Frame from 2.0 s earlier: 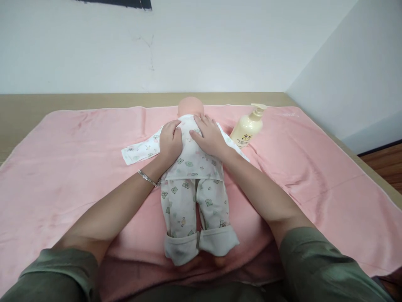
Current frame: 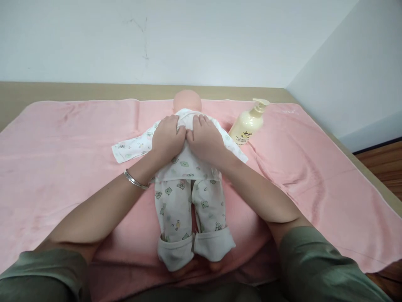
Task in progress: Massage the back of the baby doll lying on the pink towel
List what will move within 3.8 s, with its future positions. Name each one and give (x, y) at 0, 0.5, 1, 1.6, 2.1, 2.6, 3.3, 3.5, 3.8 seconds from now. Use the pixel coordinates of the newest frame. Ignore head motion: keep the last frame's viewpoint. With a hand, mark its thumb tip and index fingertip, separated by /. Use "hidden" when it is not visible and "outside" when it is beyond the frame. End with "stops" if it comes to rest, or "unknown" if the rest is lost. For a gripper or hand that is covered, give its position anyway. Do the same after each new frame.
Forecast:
left hand: (180, 126)/(182, 128) (184, 129)/(187, 121) (187, 133)/(188, 119) (185, 132)/(184, 118) (180, 123)/(180, 116) (180, 124)/(178, 114) (178, 122)/(181, 115) (184, 127)/(184, 117) (179, 123)/(181, 114)
right hand: (189, 129)/(194, 116) (191, 126)/(195, 114) (193, 121)/(196, 116) (195, 119)/(196, 118) (187, 125)/(193, 121) (188, 122)/(193, 121) (184, 132)/(191, 116) (189, 126)/(194, 113) (187, 127)/(191, 115)

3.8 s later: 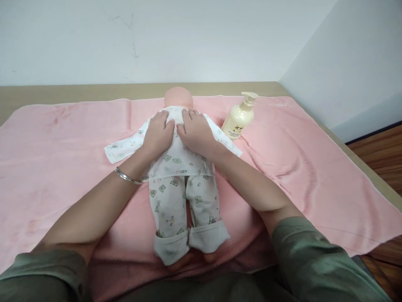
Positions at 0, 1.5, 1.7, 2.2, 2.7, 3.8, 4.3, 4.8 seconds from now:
left hand: (171, 120)/(173, 112) (171, 121)/(172, 132) (172, 124)/(173, 131) (167, 121)/(172, 126) (168, 120)/(171, 118) (171, 120)/(176, 118) (171, 117)/(175, 115) (172, 118)/(172, 114)
right hand: (179, 125)/(183, 112) (180, 120)/(185, 115) (181, 120)/(185, 118) (179, 120)/(185, 114) (179, 121)/(186, 109) (179, 117)/(182, 117) (178, 117)/(182, 117) (174, 122)/(180, 124)

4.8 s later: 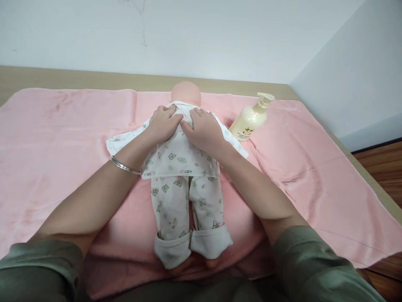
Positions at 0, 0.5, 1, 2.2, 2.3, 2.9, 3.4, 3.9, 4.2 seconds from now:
left hand: (179, 114)/(179, 110) (178, 114)/(182, 114) (177, 119)/(179, 110) (177, 121)/(180, 120) (177, 121)/(179, 121) (179, 121)/(177, 124) (179, 120)/(175, 123) (179, 120)/(177, 123) (178, 120)/(178, 121)
right hand: (182, 118)/(187, 120) (184, 117)/(190, 109) (183, 117)/(190, 116) (188, 123)/(189, 124) (189, 123)/(188, 124) (191, 120)/(191, 129) (190, 122)/(191, 134) (189, 115)/(192, 120) (190, 115)/(194, 121)

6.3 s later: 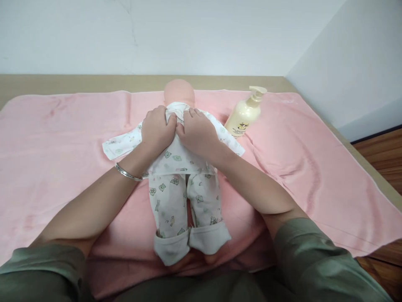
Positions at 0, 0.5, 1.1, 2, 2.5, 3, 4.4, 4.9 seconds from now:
left hand: (171, 115)/(170, 119) (175, 116)/(174, 113) (174, 117)/(178, 112) (173, 118)/(176, 109) (169, 116)/(172, 109) (162, 111)/(170, 108) (165, 113)/(172, 110) (170, 79)/(190, 98)
right hand: (178, 120)/(184, 118) (182, 111)/(187, 114) (185, 110)/(189, 112) (179, 122)/(186, 106) (178, 115)/(181, 103) (181, 117)/(177, 98) unknown

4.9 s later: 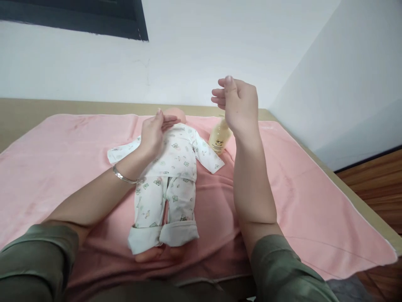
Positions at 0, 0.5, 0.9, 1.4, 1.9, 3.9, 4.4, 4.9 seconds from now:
left hand: (162, 107)/(177, 119) (200, 105)/(216, 107) (201, 110)/(216, 110) (201, 104)/(216, 107) (195, 92)/(205, 108) (144, 87)/(186, 91) (167, 119)/(190, 112) (163, 120)/(179, 113)
right hand: (236, 70)/(211, 87) (214, 107)/(218, 107) (216, 111)/(215, 117) (213, 111)/(215, 117) (215, 113)/(216, 117) (152, 114)/(165, 93) (141, 142)/(144, 98) (142, 150)/(135, 118)

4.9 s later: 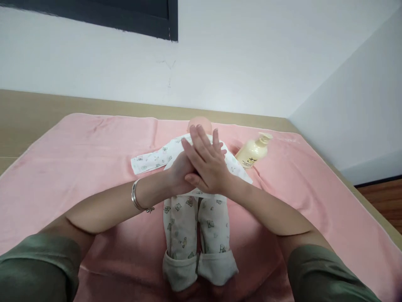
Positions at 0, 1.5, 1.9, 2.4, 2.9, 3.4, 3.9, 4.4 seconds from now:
left hand: (199, 137)/(212, 128) (189, 145)/(193, 137) (188, 145)/(193, 138) (188, 145)/(193, 138) (189, 145)/(194, 138) (189, 146)/(194, 138) (192, 147)/(197, 142) (190, 147)/(195, 139)
right hand: (182, 175)/(174, 137) (198, 149)/(199, 134) (195, 157)/(191, 143) (194, 159)/(192, 144) (195, 159)/(194, 143) (198, 152)/(198, 138) (197, 156)/(189, 139) (193, 162)/(191, 145)

